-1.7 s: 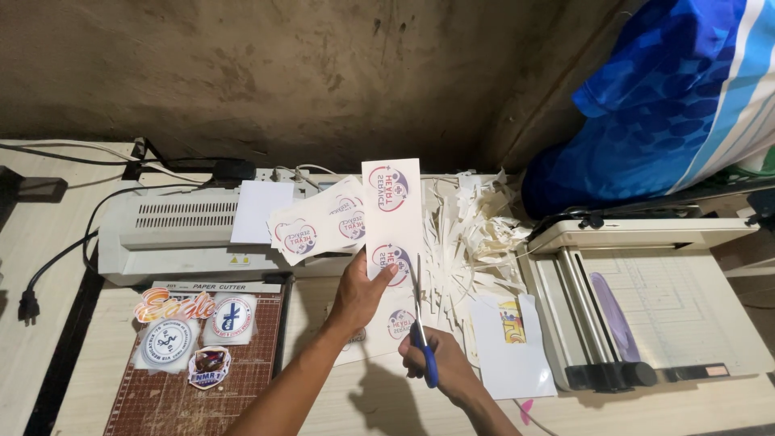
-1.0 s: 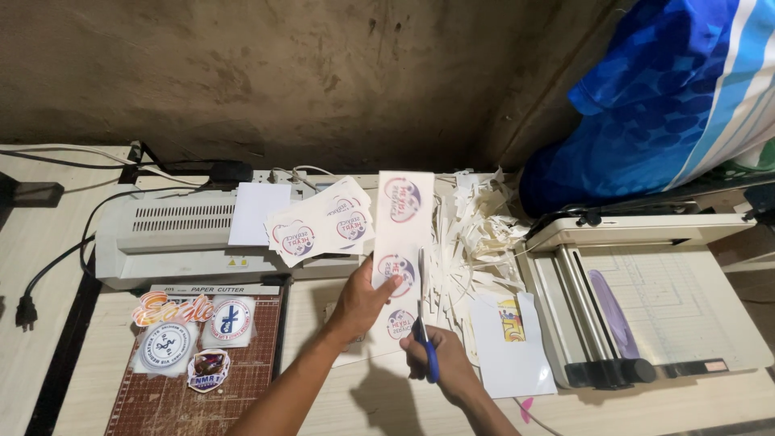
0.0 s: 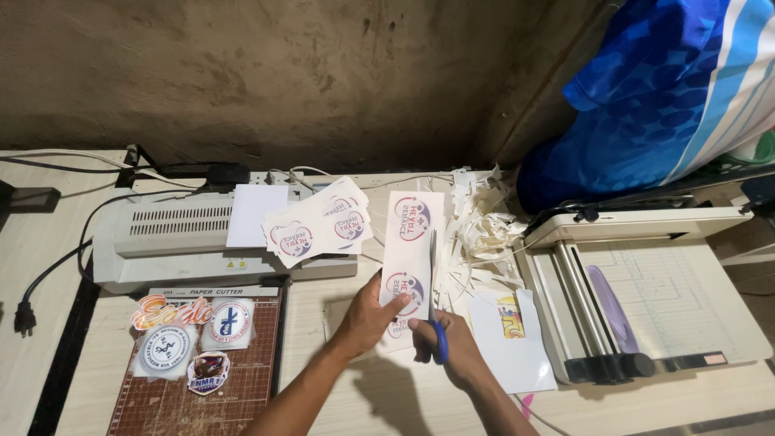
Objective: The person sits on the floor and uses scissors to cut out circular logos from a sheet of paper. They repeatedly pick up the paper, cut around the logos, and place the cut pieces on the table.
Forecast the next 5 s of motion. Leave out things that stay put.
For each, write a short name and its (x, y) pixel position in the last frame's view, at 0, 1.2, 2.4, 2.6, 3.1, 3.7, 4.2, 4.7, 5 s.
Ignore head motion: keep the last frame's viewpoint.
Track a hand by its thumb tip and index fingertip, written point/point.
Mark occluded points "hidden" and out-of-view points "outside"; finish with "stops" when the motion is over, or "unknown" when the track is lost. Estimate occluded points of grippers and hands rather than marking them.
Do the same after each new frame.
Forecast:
blue-handled scissors: (434, 309) (452, 292) (469, 288) (458, 305) (455, 309) (451, 310) (452, 309) (454, 306) (456, 303)
paper sheet with two heart logos: (412, 252) (425, 266) (382, 269) (335, 234) (319, 221) stops
paper sheet with two heart logos: (384, 335) (384, 335) (384, 335) (384, 335) (384, 335) (376, 325) (380, 320) (381, 316) (381, 313)
left hand: (407, 295)/(407, 277) (424, 313)/(422, 293) (346, 275)/(344, 261) (301, 250)/(295, 240) (352, 304)/(354, 288) (378, 354)/(379, 330) (373, 331)/(371, 334) (381, 333)/(362, 333) (384, 331)/(360, 331)
right hand: (411, 321)/(420, 338) (431, 296)/(425, 302) (450, 296)/(449, 299) (441, 315)/(444, 327) (439, 326)/(447, 333) (437, 328)/(443, 329) (435, 325)/(447, 334) (436, 323)/(445, 332) (434, 311)/(438, 321)

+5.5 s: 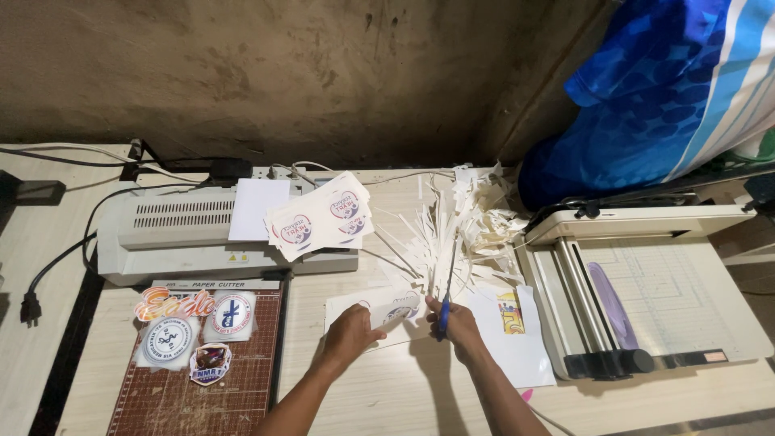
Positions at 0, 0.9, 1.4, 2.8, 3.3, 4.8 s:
blue-handled scissors: (447, 294) (447, 296) (435, 290) (409, 321) (436, 303) (446, 289)
paper sheet with two heart logos: (381, 312) (382, 298) (360, 289) (341, 261) (376, 265) (396, 235)
left hand: (386, 337)/(363, 333) (348, 300)/(347, 288) (402, 304)/(396, 291) (393, 268)/(388, 261) (425, 280)/(419, 264) (399, 280)/(397, 268)
right hand: (429, 299)/(431, 316) (428, 313)/(431, 314) (414, 305)/(420, 309) (391, 340)/(400, 353) (417, 319)/(421, 331) (424, 307)/(424, 309)

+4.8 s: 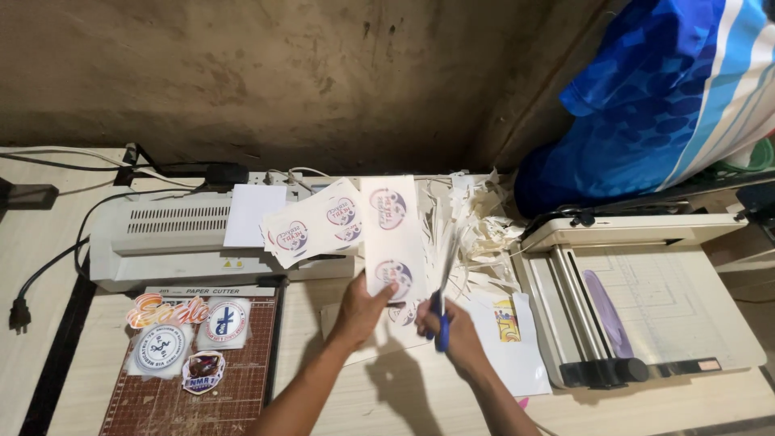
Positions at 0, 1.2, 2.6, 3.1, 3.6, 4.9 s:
blue-handled scissors: (442, 294) (411, 323) (426, 304) (427, 301) (440, 290) (490, 254)
paper sheet with two heart logos: (392, 241) (382, 225) (400, 253) (403, 258) (412, 265) (417, 310)
left hand: (395, 285)/(393, 273) (388, 273)/(383, 260) (402, 303)/(399, 290) (403, 306)/(403, 292) (413, 320)/(415, 299) (391, 346)/(397, 324)
right hand: (420, 312)/(420, 314) (393, 345)/(403, 357) (405, 319)/(410, 330) (403, 309)/(406, 327) (417, 298)/(412, 301) (458, 280)/(460, 278)

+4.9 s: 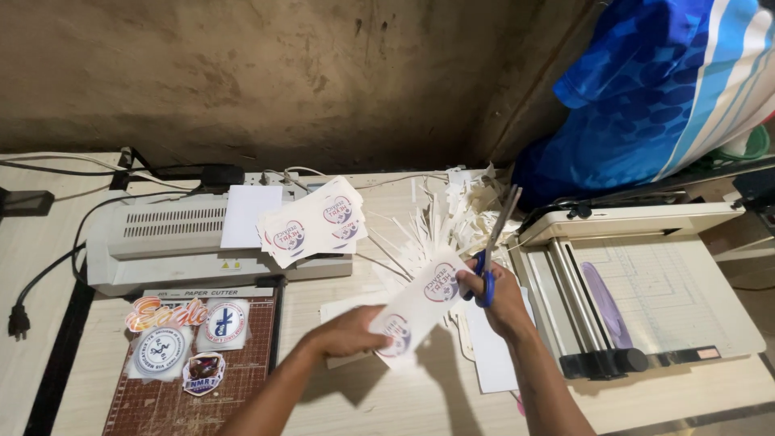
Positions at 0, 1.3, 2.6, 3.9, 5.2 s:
blue-handled scissors: (490, 248) (405, 329) (433, 314) (407, 327) (418, 311)
paper sheet with two heart logos: (418, 305) (340, 276) (376, 271) (373, 228) (392, 244)
left hand: (393, 342)/(398, 319) (386, 281)/(383, 266) (417, 286)/(417, 278) (383, 274)/(381, 259) (395, 288)/(394, 270)
right hand: (458, 275)/(461, 273) (387, 355)/(393, 362) (413, 333)/(423, 346) (391, 356)/(397, 364) (397, 331)/(405, 339)

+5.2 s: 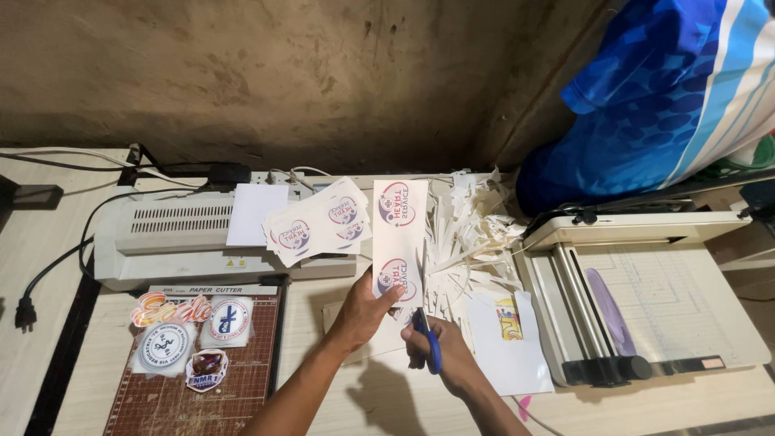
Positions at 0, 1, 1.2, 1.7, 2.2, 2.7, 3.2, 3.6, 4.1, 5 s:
blue-handled scissors: (424, 311) (438, 297) (438, 297) (442, 291) (451, 288) (432, 308) (466, 283) (450, 311) (445, 312) (453, 311)
paper sheet with two heart logos: (398, 243) (412, 255) (412, 255) (416, 262) (425, 270) (394, 298) (389, 304) (339, 253) (315, 224) (313, 225)
paper sheet with two heart logos: (383, 329) (383, 329) (383, 329) (383, 329) (383, 329) (383, 329) (383, 329) (383, 329) (383, 329) (378, 314)
left hand: (401, 288)/(400, 269) (412, 303)/(412, 284) (416, 303)/(413, 285) (417, 313)/(418, 296) (427, 318)/(428, 296) (391, 293)/(393, 286) (348, 296)/(350, 296) (309, 267)/(309, 266) (296, 244)/(261, 241) (358, 334)/(359, 339)
right hand: (402, 330)/(410, 339) (415, 306)/(417, 321) (413, 305)/(419, 322) (419, 301)/(415, 310) (427, 295)/(426, 308) (416, 339)/(425, 341) (446, 300)/(446, 303) (438, 330)/(438, 333) (430, 332)/(438, 338) (436, 326)/(440, 334)

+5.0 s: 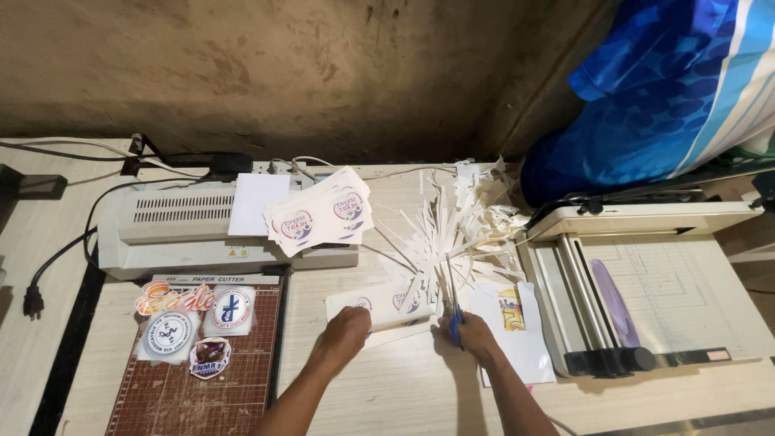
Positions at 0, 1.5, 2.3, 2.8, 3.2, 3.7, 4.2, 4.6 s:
blue-handled scissors: (455, 305) (470, 282) (435, 310) (406, 322) (411, 321) (411, 319) (417, 312) (421, 308)
paper sheet with two heart logos: (381, 308) (415, 308) (364, 240) (363, 222) (368, 221) (373, 219) (398, 234) (400, 239)
left hand: (360, 327)/(361, 333) (406, 331)/(404, 315) (368, 276)/(363, 275) (378, 259)/(374, 249) (383, 259)/(378, 250) (384, 258)/(380, 249) (392, 274)/(392, 257) (396, 277)/(395, 260)
right hand: (439, 320)/(443, 328) (445, 304)/(448, 304) (417, 325)/(417, 328) (390, 352)/(393, 352) (393, 353)/(395, 351) (395, 344)/(403, 357) (399, 336)/(407, 347) (400, 328)/(408, 340)

